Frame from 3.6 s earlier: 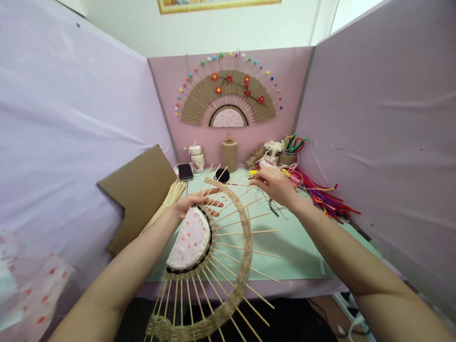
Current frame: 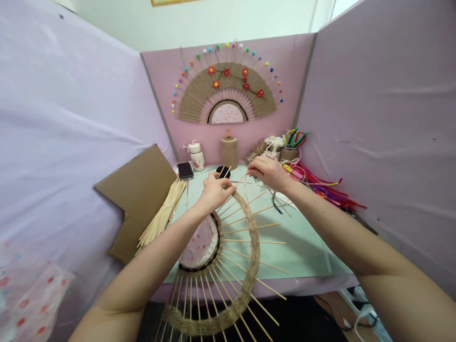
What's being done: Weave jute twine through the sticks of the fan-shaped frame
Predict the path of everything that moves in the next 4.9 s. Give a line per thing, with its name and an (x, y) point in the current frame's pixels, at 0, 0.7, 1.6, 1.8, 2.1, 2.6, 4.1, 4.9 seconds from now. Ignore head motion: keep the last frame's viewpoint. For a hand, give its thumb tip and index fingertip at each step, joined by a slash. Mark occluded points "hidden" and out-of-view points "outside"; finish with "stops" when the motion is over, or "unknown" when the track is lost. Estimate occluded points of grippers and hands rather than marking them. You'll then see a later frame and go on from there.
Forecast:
fan-shaped stick frame with woven jute band: (220, 255) (222, 256) (221, 258) (219, 258) (220, 258) (219, 257) (209, 260) (215, 259)
strand of jute twine: (247, 174) (241, 177) (235, 185) (235, 183) (235, 184) (235, 183) (243, 162) (235, 165)
left hand: (234, 187)/(233, 189) (235, 189)/(235, 190) (232, 192)/(233, 185) (231, 185)/(230, 184) (226, 185)/(227, 185) (230, 185)/(227, 187) (213, 186)/(213, 188) (222, 186)/(220, 189)
right hand: (247, 170)/(249, 172) (238, 176)/(242, 179) (228, 187)/(234, 193) (227, 185)/(236, 190) (228, 185)/(238, 190) (227, 184)/(234, 191) (237, 153)/(238, 160) (235, 165)/(240, 168)

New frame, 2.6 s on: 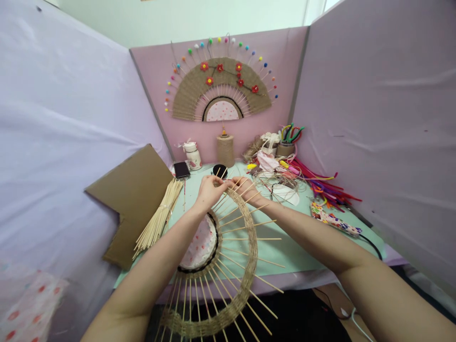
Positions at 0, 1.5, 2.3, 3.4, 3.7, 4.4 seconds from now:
fan-shaped stick frame with woven jute band: (218, 256) (208, 260) (214, 258) (212, 255) (213, 255) (215, 254)
strand of jute twine: (232, 181) (239, 160) (231, 163) (219, 178) (218, 176) (222, 170)
left hand: (227, 184)/(224, 185) (210, 185)/(210, 188) (219, 185)/(217, 188) (215, 183)/(216, 183) (213, 183)/(212, 179) (216, 179)/(217, 178)
right hand: (224, 182)/(231, 189) (233, 151)/(235, 157) (231, 163)/(237, 166) (217, 179)/(220, 181) (216, 178)/(219, 179) (217, 172)/(229, 172)

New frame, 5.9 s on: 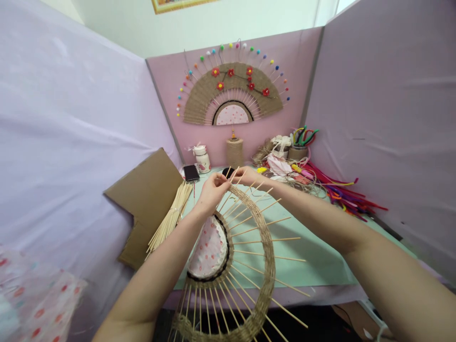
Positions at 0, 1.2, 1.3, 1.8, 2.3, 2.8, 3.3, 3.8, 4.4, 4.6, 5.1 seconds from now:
strand of jute twine: (233, 176) (232, 171) (235, 178) (241, 178) (243, 181) (244, 180) (247, 180) (253, 185) (244, 174) (248, 178) (250, 181)
left hand: (231, 183)/(226, 180) (231, 189)/(229, 180) (231, 190)/(229, 180) (229, 181)/(230, 182) (233, 182)/(229, 185) (232, 183)/(232, 184) (231, 185)/(230, 183) (235, 189)/(233, 191) (233, 188)/(230, 189) stops
right hand: (229, 181)/(231, 182) (232, 172)/(234, 171) (236, 180)/(238, 179) (242, 180)/(242, 181) (245, 182)/(244, 183) (247, 179)/(245, 181) (250, 180)/(248, 182) (254, 186)/(255, 187) (244, 173)/(246, 174) (248, 178)/(250, 179) (252, 182)/(251, 184)

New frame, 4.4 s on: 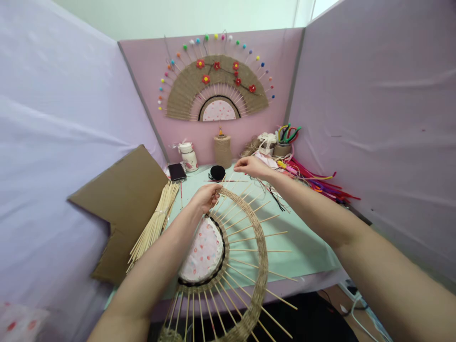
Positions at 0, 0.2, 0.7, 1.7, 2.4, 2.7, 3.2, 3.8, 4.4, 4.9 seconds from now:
strand of jute twine: (234, 172) (237, 176) (240, 178) (239, 194) (250, 183) (248, 180) (249, 189) (243, 209) (244, 210) (247, 204)
left hand: (223, 186)/(219, 187) (220, 186)/(218, 187) (220, 185)/(219, 185) (228, 186)/(223, 189) (228, 189)/(218, 191) (227, 189)/(218, 192) (222, 185)/(219, 189) (219, 188)/(214, 190) (227, 190)/(233, 179) (235, 195)/(234, 182)
right hand: (234, 171)/(235, 172) (238, 175)/(240, 176) (242, 180)/(241, 182) (244, 197)/(238, 197) (252, 183)/(252, 185) (249, 180)/(250, 182) (253, 189)/(249, 193) (241, 216)/(238, 222) (242, 217)/(239, 222) (252, 207)/(248, 209)

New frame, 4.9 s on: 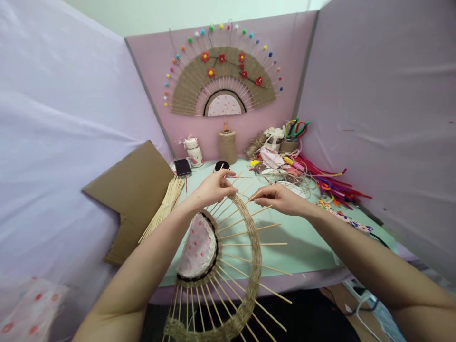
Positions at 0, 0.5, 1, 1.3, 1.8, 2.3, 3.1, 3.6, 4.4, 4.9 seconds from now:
fan-shaped stick frame with woven jute band: (218, 257) (217, 259) (219, 260) (219, 261) (217, 263) (216, 265) (212, 264) (241, 196) (248, 221) (243, 224)
strand of jute twine: (249, 199) (261, 192) (255, 221) (255, 221) (261, 218) (275, 219) (254, 240) (248, 129) (220, 180) (220, 181)
left hand: (237, 190)/(237, 177) (235, 191)/(234, 180) (235, 191)/(237, 178) (242, 199)/(255, 194) (245, 204)/(256, 192) (242, 204)/(251, 193) (238, 194)/(238, 198) (192, 105)/(192, 115) (189, 181)/(188, 180) (210, 182)/(206, 169)
right hand: (254, 202)/(250, 204) (267, 193)/(266, 196) (255, 228)/(253, 230) (255, 228)/(252, 229) (268, 223)/(262, 222) (286, 225)/(280, 225) (256, 245)/(249, 244) (249, 140)/(239, 140) (216, 186)/(219, 186) (218, 184)/(222, 185)

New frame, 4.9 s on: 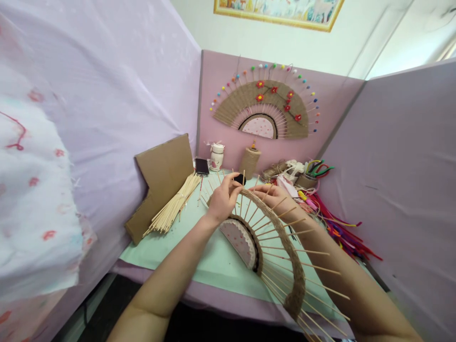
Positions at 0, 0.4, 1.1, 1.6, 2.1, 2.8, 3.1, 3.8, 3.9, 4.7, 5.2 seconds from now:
fan-shaped stick frame with woven jute band: (261, 237) (261, 237) (263, 238) (266, 244) (258, 233) (261, 238) (261, 238) (262, 236) (263, 237) (263, 234) (253, 219)
strand of jute twine: (251, 190) (255, 190) (256, 175) (275, 181) (265, 200) (265, 204) (274, 203) (289, 197) (290, 191) (283, 219) (266, 200)
left hand: (241, 187)/(240, 175) (243, 186)/(237, 173) (244, 187)/(238, 175) (248, 192)/(243, 179) (238, 184)/(232, 174) (251, 188)/(251, 177) (255, 193)/(253, 183) (259, 193)/(253, 183) (259, 193)/(253, 183) (254, 186)/(249, 185) (240, 179)/(235, 169)
right hand: (250, 192)/(248, 194) (257, 191)/(257, 194) (258, 171)/(263, 178) (277, 180)/(280, 185) (267, 204)/(260, 203) (269, 208)/(262, 207) (278, 205)/(273, 206) (291, 196)/(293, 204) (292, 190)/(292, 198) (283, 217)/(283, 223) (272, 208)/(263, 201)

